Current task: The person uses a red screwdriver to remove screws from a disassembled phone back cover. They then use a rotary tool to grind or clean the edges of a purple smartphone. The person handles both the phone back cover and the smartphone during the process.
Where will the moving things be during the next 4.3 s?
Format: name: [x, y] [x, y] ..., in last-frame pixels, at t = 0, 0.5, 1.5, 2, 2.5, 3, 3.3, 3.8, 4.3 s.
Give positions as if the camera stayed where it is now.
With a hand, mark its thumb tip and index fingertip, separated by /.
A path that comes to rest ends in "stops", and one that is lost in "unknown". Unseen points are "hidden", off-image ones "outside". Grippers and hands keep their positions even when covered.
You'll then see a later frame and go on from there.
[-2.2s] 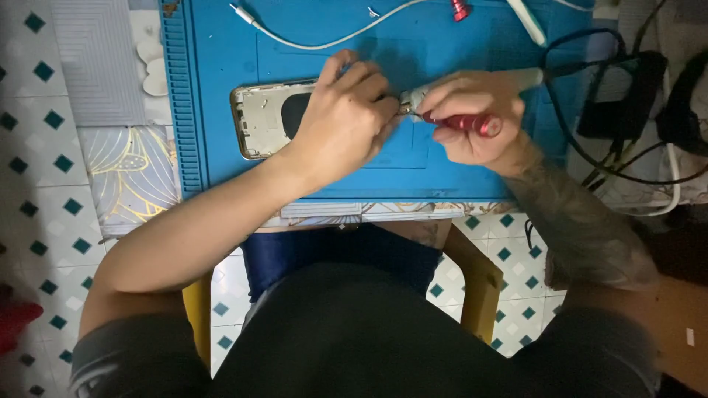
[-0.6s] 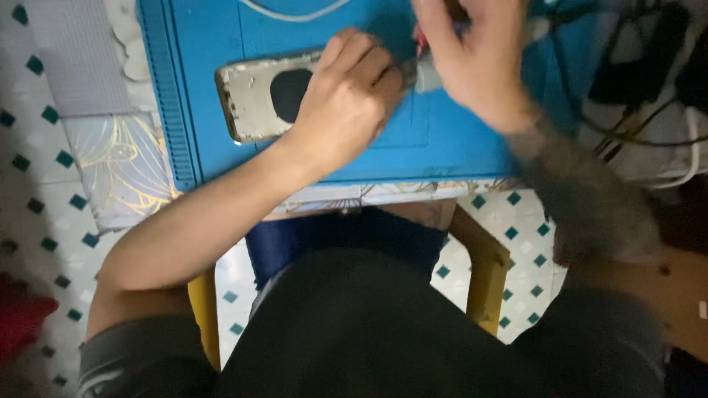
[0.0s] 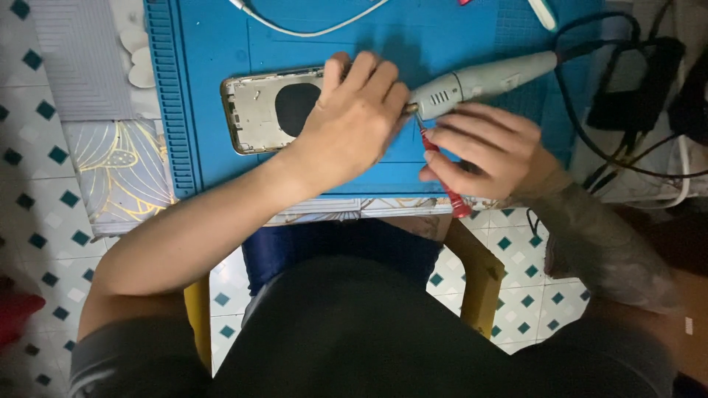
red screwdriver: [445, 175] [451, 175] [483, 124] [501, 96] [488, 151] [467, 159] [458, 164] [470, 116] hidden
grey rotary tool: [482, 81] [488, 80] [476, 84] [471, 85] [490, 79] [491, 76] [499, 72] [473, 87] [444, 103]
left hand: [409, 108]/[391, 102] [391, 105]/[389, 108] [409, 116]/[414, 101] [407, 98]/[402, 107] [418, 110]/[393, 108] [416, 111]/[395, 107] [418, 108]/[398, 103] [406, 105]/[404, 103] [410, 102]/[405, 105]
right hand: [415, 184]/[427, 158] [420, 182]/[428, 148] [423, 78]/[475, 115] [475, 108]/[483, 91] [441, 152]/[462, 137] [430, 157]/[440, 145] [422, 162]/[432, 143] [420, 115]/[436, 104] [462, 82]/[453, 73]

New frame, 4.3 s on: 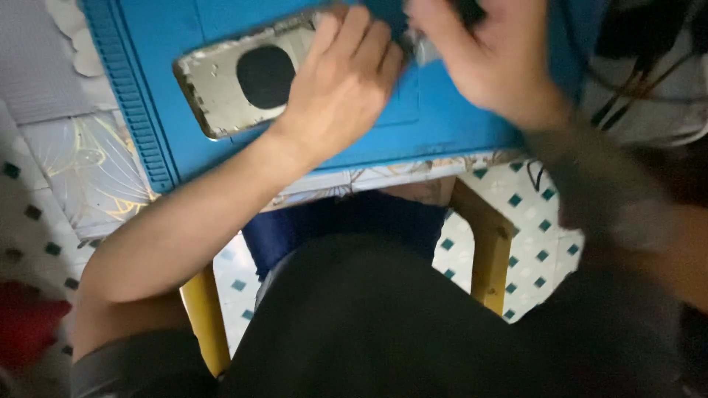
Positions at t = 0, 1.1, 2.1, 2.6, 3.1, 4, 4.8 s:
red screwdriver: hidden [475, 91] outside [507, 26] [485, 58] outside outside
grey rotary tool: [427, 46] outside [465, 28] [494, 1] outside outside [448, 17]
left hand: [388, 51]/[382, 56] [405, 63]/[381, 59] [400, 46]/[399, 63] [410, 65]/[386, 64] [404, 69]/[387, 61] [388, 52]/[383, 57] [407, 54]/[375, 57]
right hand: [442, 16]/[432, 7] [417, 75]/[430, 72] [440, 22]/[436, 15] [451, 46]/[453, 29] [425, 66]/[434, 60] [397, 22]/[412, 20] [450, 27]/outside

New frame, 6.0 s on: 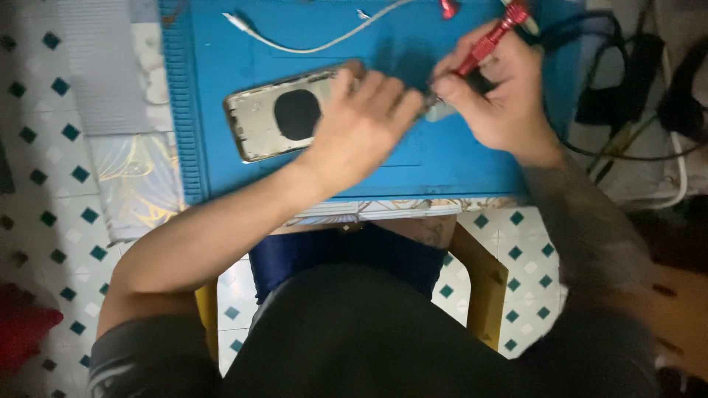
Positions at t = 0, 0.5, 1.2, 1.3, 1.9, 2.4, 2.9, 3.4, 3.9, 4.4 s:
red screwdriver: [482, 49] [487, 68] [454, 142] [452, 151] [443, 58] [499, 30] outside outside stops
grey rotary tool: [465, 93] [466, 89] [491, 68] [487, 68] [504, 60] [465, 91] [475, 70] outside outside outside
left hand: [408, 117]/[403, 107] [414, 115]/[396, 114] [410, 114]/[392, 107] [408, 113]/[390, 103] [395, 105]/[402, 106] [409, 101]/[392, 116] [398, 90]/[386, 86] outside [327, 71]/[324, 52] [325, 74]/[321, 79]
right hand: [434, 79]/[451, 60] [438, 89]/[455, 72] [422, 149]/[424, 125] [448, 167]/[421, 132] [405, 91]/[421, 75] [478, 52]/[470, 50] [475, 87]/[480, 22] outside outside outside

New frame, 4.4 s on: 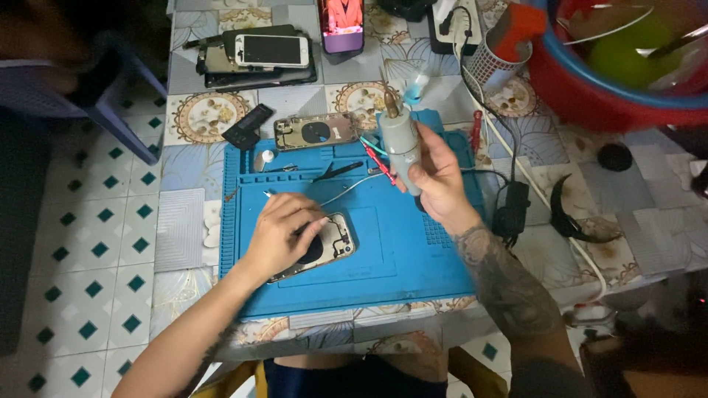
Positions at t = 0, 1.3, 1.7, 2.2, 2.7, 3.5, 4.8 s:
grey rotary tool: [403, 148] [391, 211] [415, 198] [411, 257] [435, 220] [431, 187] [439, 235]
purple phone housing with silver interior: [314, 248] [314, 248] [316, 254] [332, 203] [340, 214] [333, 200] [308, 246]
left hand: [326, 220]/[323, 224] [362, 247]/[341, 202] [319, 274]/[304, 238] [314, 221]/[318, 210] [315, 236]/[326, 213] [320, 222]/[319, 205] [331, 264]/[316, 205]
right hand: [411, 171]/[417, 126] [392, 219]/[387, 174] [411, 200]/[410, 171] [403, 278]/[402, 256] [415, 231]/[426, 201] [402, 185]/[423, 165] [437, 270]/[416, 223]

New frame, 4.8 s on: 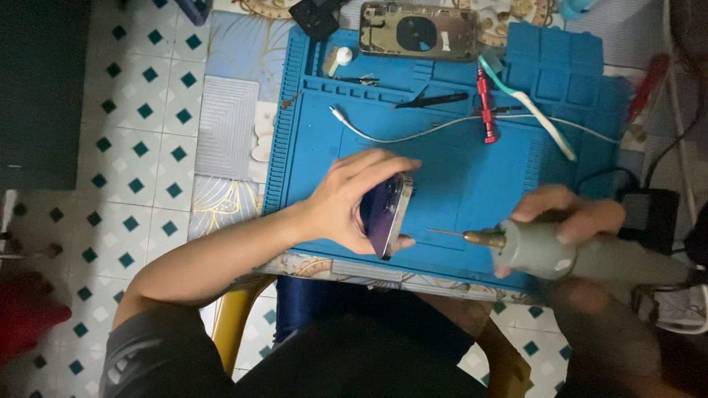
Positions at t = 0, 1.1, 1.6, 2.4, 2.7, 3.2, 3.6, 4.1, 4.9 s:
grey rotary tool: [581, 256] [541, 267] [540, 268] [539, 263] [540, 262] [535, 263] stops
left hand: [411, 245]/[414, 165] [404, 252]/[411, 163] [403, 253]/[411, 162] [402, 256]/[412, 166] [399, 255]/[410, 161] stops
right hand: [553, 296]/[551, 230] [503, 292]/[514, 250] [508, 294]/[517, 252] [507, 289]/[517, 246] [505, 288]/[518, 244] [501, 287]/[511, 245] stops

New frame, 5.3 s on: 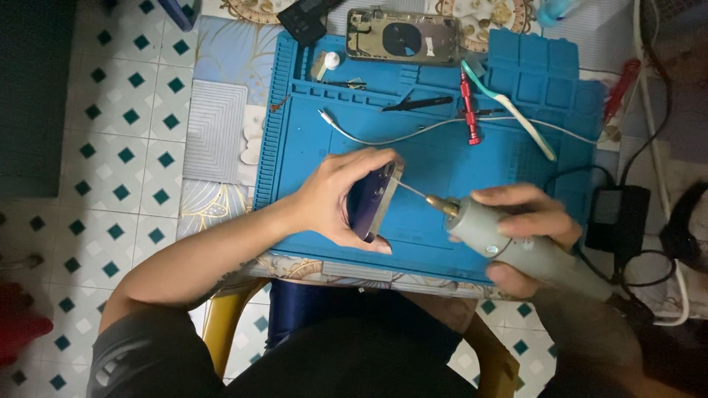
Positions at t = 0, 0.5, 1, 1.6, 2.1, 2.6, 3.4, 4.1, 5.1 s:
grey rotary tool: [522, 248] [521, 257] [517, 260] [518, 263] [521, 262] [519, 267] [515, 270] [515, 282] [519, 249]
left hand: [386, 254]/[396, 156] [385, 254]/[394, 156] [386, 255]/[394, 156] [384, 258]/[393, 155] [384, 258]/[393, 156] [384, 258]/[392, 155] [385, 260]/[395, 156] [387, 261]/[397, 157] [384, 271]/[385, 158]
right hand: [493, 267]/[505, 227] [489, 288]/[496, 244] [485, 287]/[497, 244] [491, 286]/[500, 245] [493, 287]/[499, 247] [489, 289]/[497, 249] [483, 292]/[492, 250] [498, 283]/[491, 264] [501, 275]/[492, 232]

